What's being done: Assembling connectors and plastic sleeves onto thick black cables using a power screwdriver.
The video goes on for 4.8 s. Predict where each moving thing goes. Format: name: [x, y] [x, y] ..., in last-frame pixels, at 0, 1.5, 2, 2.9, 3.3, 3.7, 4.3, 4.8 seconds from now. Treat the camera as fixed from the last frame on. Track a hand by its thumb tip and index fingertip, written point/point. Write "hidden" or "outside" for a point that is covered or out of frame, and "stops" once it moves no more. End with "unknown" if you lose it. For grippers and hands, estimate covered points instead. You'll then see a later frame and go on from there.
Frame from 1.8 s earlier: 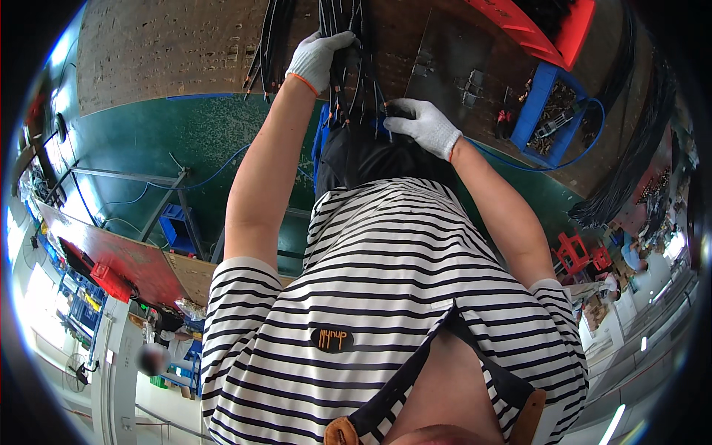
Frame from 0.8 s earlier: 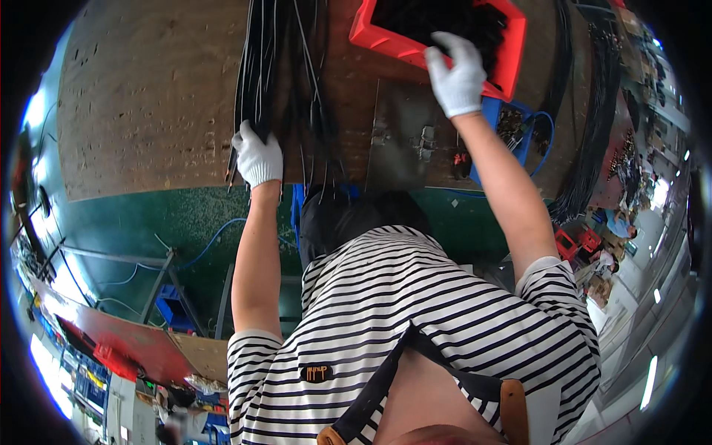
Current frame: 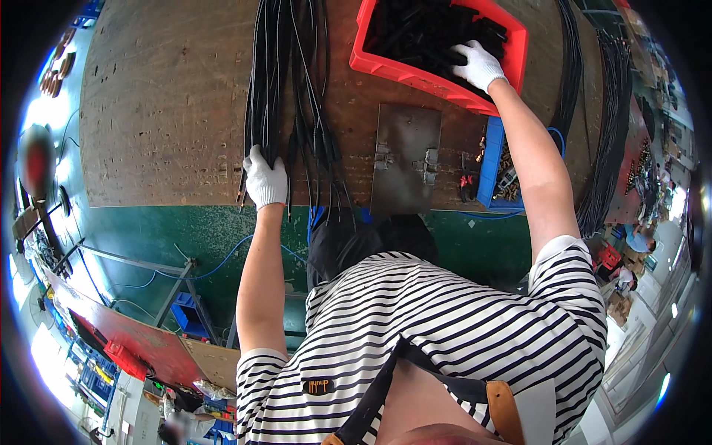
bunch of black cables: [268, 122] [304, 123] [300, 122] [315, 126] [315, 125] [314, 126] [299, 121] [307, 122]
handful of black plastic sleeves: [462, 58] [341, 145] [341, 152] [412, 204] [413, 210] [392, 198] [342, 100] [351, 127]
left hand: [278, 158]/[256, 146] [320, 140]/[318, 141] [316, 142]/[317, 140] [327, 137]/[334, 141] [327, 132]/[334, 137] [332, 134]/[335, 141] [306, 137]/[314, 147] [316, 136]/[325, 141]
right hand: [457, 69]/[456, 42] [330, 170]/[331, 148] [325, 162]/[330, 145] [402, 223]/[405, 204] [403, 231]/[405, 212] [380, 216]/[384, 197] [323, 109]/[332, 101] [331, 125]/[334, 122]

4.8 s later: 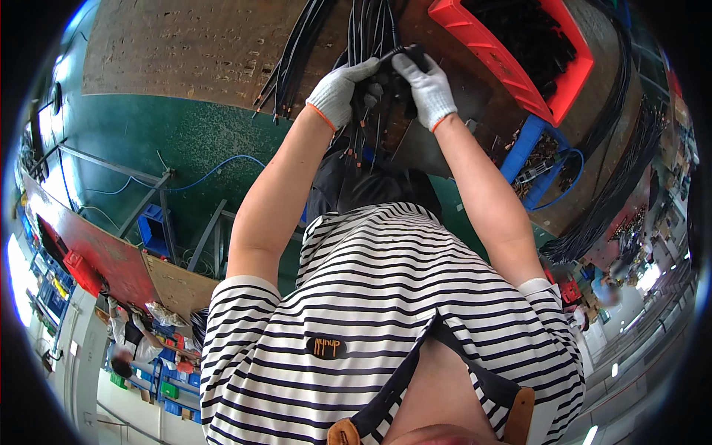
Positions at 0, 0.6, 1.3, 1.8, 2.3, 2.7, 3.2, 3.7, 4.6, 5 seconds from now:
bunch of black cables: [367, 44] [368, 52] [379, 48] [385, 51] [362, 41] [370, 49] [370, 55] stops
handful of black plastic sleeves: [413, 67] [436, 132] [442, 168] [431, 149] [400, 50] [414, 87] [420, 117] [436, 166] [436, 164] [401, 123]
left hand: [372, 62]/[379, 70] [380, 72]/[378, 72] [395, 67]/[394, 76] [406, 75]/[400, 76] [361, 62]/[364, 77] [387, 70]/[385, 75] [381, 75]/[383, 75] [386, 67]/[384, 70] [390, 67]/[388, 69] [384, 74]/[378, 81]
right hand: [394, 56]/[394, 55] [421, 119]/[415, 122] [425, 185]/[427, 178] [413, 152]/[414, 157] [380, 44]/[387, 57] [393, 76]/[389, 61] [400, 118]/[399, 110] [425, 178]/[422, 165] [420, 178]/[419, 173] [387, 125]/[382, 124]

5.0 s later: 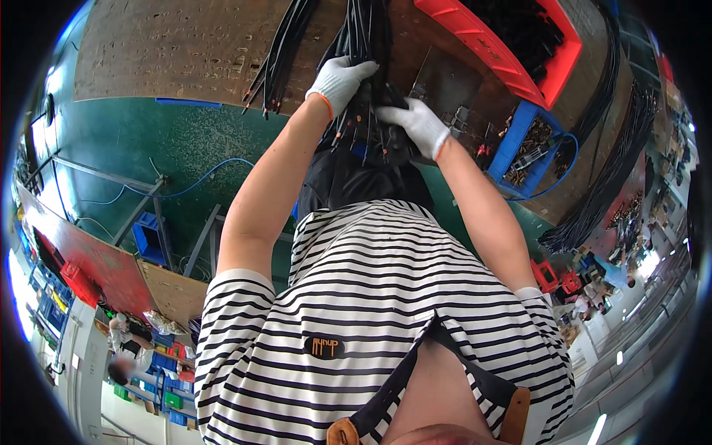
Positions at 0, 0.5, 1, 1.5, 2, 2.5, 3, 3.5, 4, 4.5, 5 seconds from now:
bunch of black cables: [360, 44] [352, 37] [351, 35] [358, 39] [359, 36] [366, 41] [344, 37] [355, 41] [356, 41] [354, 36] [364, 39]
handful of black plastic sleeves: [393, 111] [366, 71] [374, 70] [428, 116] [426, 139] [409, 120] [387, 53] [402, 92] [411, 114] [429, 150] [415, 124]
left hand: [374, 63]/[369, 71] [357, 50]/[355, 62] [355, 48]/[359, 57] [379, 61]/[372, 66] [386, 56]/[388, 57] [392, 63]/[386, 69] [341, 46]/[350, 58] [365, 56]/[374, 61] [374, 59]/[375, 63] [381, 53]/[380, 54] [396, 67]/[391, 69]
right hand: [379, 113]/[374, 114] [356, 77]/[364, 65] [360, 82]/[364, 48] [405, 110]/[408, 103] [408, 146]/[412, 131] [386, 114]/[384, 110] [369, 20]/[368, 31] [388, 55]/[384, 52] [396, 119]/[397, 104] [417, 159]/[417, 141] [400, 129]/[400, 117]

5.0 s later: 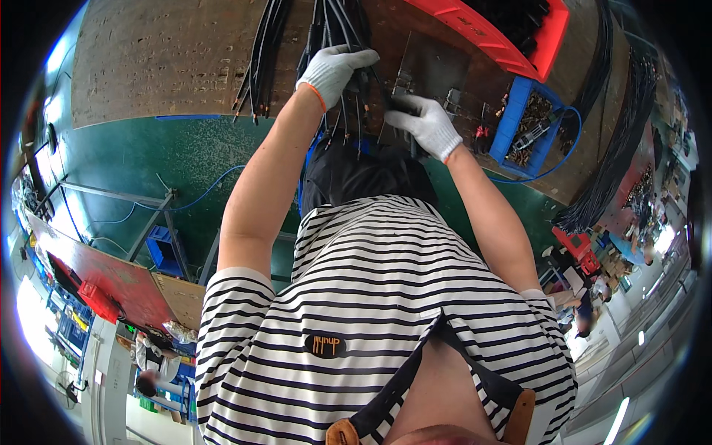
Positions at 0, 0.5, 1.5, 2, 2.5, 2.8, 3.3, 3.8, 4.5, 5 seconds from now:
bunch of black cables: [345, 33] [320, 35] [335, 27] [338, 39] [321, 39] [347, 52] stops
bunch of black cables: [261, 58] [261, 58] [261, 58] [261, 58] [261, 58] [261, 58] [277, 38] [306, 40] [333, 43] [340, 36]
handful of black plastic sleeves: [403, 111] [359, 48] [408, 98] [368, 80] hidden hidden hidden hidden hidden hidden
left hand: [374, 56]/[370, 59] [329, 53]/[337, 62] [354, 35]/[361, 39] [369, 54]/[373, 59] [345, 84]/[347, 82] [331, 87]/[309, 78] [280, 70]/[258, 64] [305, 55]/[308, 59] [348, 58]/[347, 59] [355, 59]/[352, 58]
right hand: [387, 118]/[388, 106] [338, 23]/[348, 17] [395, 108]/[397, 87] [365, 85]/[361, 79] [319, 60]/[326, 52] [344, 7]/[349, 11] [377, 98]/[376, 94] [400, 108]/[398, 87] [377, 137]/[373, 114] [362, 101]/[358, 93]

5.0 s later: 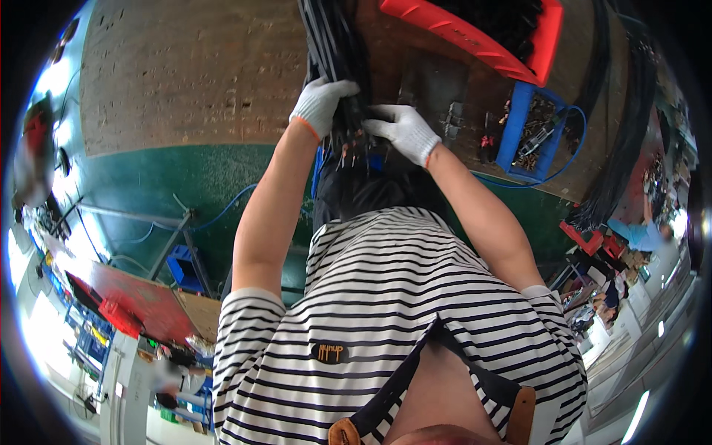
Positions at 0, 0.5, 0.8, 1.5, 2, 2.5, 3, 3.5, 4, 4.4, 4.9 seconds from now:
bunch of black cables: [336, 65] [297, 63] [298, 66] [299, 69] [299, 67] [308, 64] [331, 48] [332, 51] [326, 56] [317, 61] [324, 61]
handful of black plastic sleeves: hidden hidden hidden hidden hidden [522, 3] [365, 68] [376, 69] [375, 79] [399, 108] [405, 136]
left hand: [354, 85]/[351, 83] [310, 85]/[313, 90] [303, 91]/[310, 90] [301, 90]/[303, 95] [300, 87]/[303, 95] [308, 84]/[309, 91] [349, 65]/[356, 62] [352, 76]/[351, 73] [340, 73]/[341, 75] [327, 80]/[329, 84] [335, 80]/[339, 80]
right hand: [365, 126]/[360, 117] [329, 54]/[337, 45] outside outside outside [505, 5]/[515, 4] [361, 86]/[363, 64] [367, 79]/[375, 52] [357, 92]/[364, 71] [382, 123]/[388, 101] [392, 152]/[394, 129]

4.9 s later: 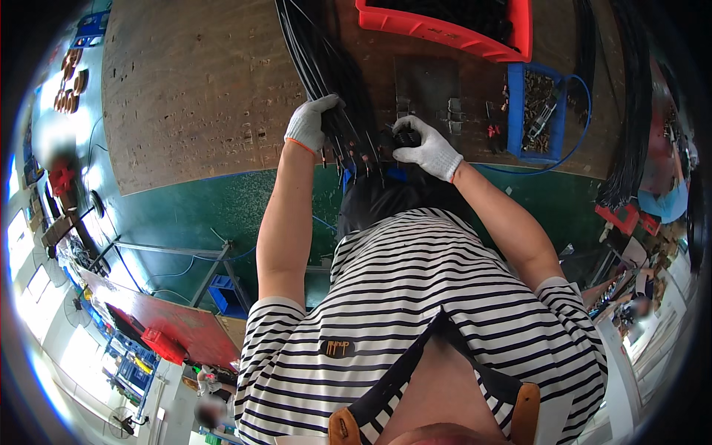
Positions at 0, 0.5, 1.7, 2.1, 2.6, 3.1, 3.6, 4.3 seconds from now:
handful of black plastic sleeves: [405, 138] [418, 153] [351, 77] [381, 81] [361, 107] [413, 139] [413, 143] [375, 148]
right hand: [395, 156]/[393, 134] [410, 172]/[406, 150] [341, 83]/[338, 70] [362, 86]/[360, 74] [354, 124]/[349, 106] [407, 158]/[401, 139] [404, 162]/[401, 144] [368, 163]/[361, 149]

